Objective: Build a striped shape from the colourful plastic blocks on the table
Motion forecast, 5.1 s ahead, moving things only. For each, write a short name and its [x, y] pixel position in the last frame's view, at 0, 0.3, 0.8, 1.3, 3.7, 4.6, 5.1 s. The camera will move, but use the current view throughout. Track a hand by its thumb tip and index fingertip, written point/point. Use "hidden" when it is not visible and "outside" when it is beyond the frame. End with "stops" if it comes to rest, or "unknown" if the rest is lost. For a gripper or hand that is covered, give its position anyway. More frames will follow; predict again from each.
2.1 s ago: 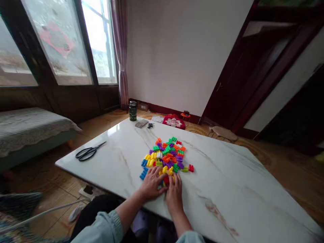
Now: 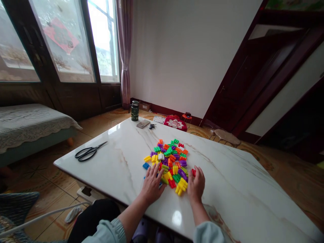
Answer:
red plastic block: [193, 173] [186, 169] stops
yellow plastic block: [182, 185] [182, 198] [182, 197] [182, 197] [182, 197] [182, 197] [182, 192]
left hand: [163, 184]/[165, 170] [161, 185]/[164, 170] [162, 184]/[164, 170] [163, 184]/[164, 170] [164, 187]/[165, 173] [163, 187]/[165, 171] [161, 176]/[158, 161]
right hand: [191, 171]/[194, 166] [188, 176]/[190, 168] [179, 200]/[187, 187] [180, 199]/[188, 187] unknown

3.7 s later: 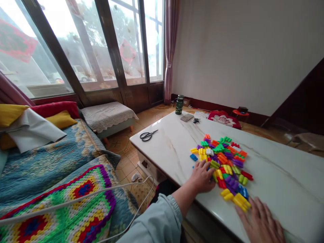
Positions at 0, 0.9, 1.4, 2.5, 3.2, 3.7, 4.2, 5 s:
red plastic block: [235, 144] [235, 144] [235, 144] [235, 144] [234, 143] [259, 149] [251, 153] [252, 150]
left hand: [215, 183]/[216, 170] [213, 183]/[216, 168] [210, 171]/[206, 155] [201, 158]/[195, 150] stops

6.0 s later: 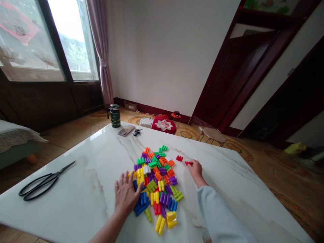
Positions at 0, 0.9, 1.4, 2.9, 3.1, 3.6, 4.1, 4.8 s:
red plastic block: [188, 163] [184, 158] stops
lime green plastic block: hidden hidden hidden hidden [170, 174] [166, 171] [177, 206] [177, 206]
left hand: [140, 182]/[133, 173] [140, 183]/[133, 173] [140, 183]/[133, 173] [152, 217]/[153, 192] [152, 217]/[153, 191] [151, 216]/[153, 191] [149, 211]/[152, 197] [160, 161]/[166, 158]
right hand: [190, 164]/[188, 163] [182, 159]/[183, 156] [183, 160]/[184, 156] [158, 177]/[162, 166] [168, 175]/[170, 167] [165, 172]/[165, 166] [177, 198]/[177, 185] [177, 198]/[176, 186]

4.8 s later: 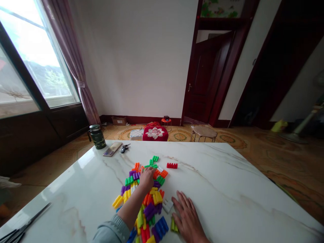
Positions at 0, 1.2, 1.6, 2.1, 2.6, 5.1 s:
left hand: [151, 176]/[157, 170] outside outside outside outside outside
right hand: [174, 214]/[171, 199] [174, 213]/[172, 199] [174, 214]/[173, 199] [174, 214]/[173, 199] [175, 213]/[173, 199] outside

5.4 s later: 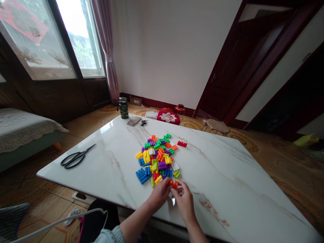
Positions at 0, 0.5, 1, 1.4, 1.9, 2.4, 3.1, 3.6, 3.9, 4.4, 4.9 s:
orange plastic block: [174, 184] [192, 176] [188, 153] [178, 145] [174, 147] stops
small purple plastic block: hidden hidden hidden hidden hidden hidden [171, 138] [173, 137] [174, 136] [173, 136] [183, 149]
left hand: [171, 186]/[173, 186] [154, 176]/[151, 162] [151, 179]/[149, 163] [151, 179]/[149, 162] [152, 179]/[149, 162] [152, 180]/[149, 162] [152, 179]/[149, 162] [152, 180]/[149, 161] [152, 181]/[149, 162] [152, 179]/[149, 161] [152, 178]/[149, 162]
right hand: [173, 187]/[176, 181] [193, 177]/[193, 177] [189, 154]/[188, 153] [180, 147]/[178, 145] [172, 149]/[170, 149] [165, 144]/[160, 139] [180, 149]/[177, 148] [175, 137]/[172, 133] [175, 137]/[173, 137] [171, 137]/[173, 136] [182, 149]/[182, 149]

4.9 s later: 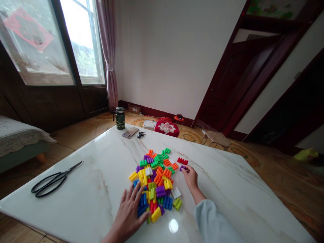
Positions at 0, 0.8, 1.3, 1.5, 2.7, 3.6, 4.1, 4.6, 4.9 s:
small purple plastic block: [184, 168] [182, 165] [179, 163] [179, 163] [180, 163] [164, 163] [154, 163] [158, 175] [156, 187]
green plastic block: hidden hidden hidden hidden hidden [152, 162] [151, 162] [151, 176] [149, 189]
right hand: [183, 169]/[183, 168] [181, 166]/[181, 163] [180, 165]/[179, 162] [180, 166]/[178, 162] [180, 170]/[178, 166] [151, 167]/[153, 159] [155, 165]/[154, 161] [157, 179]/[154, 174] [154, 192]/[149, 185]

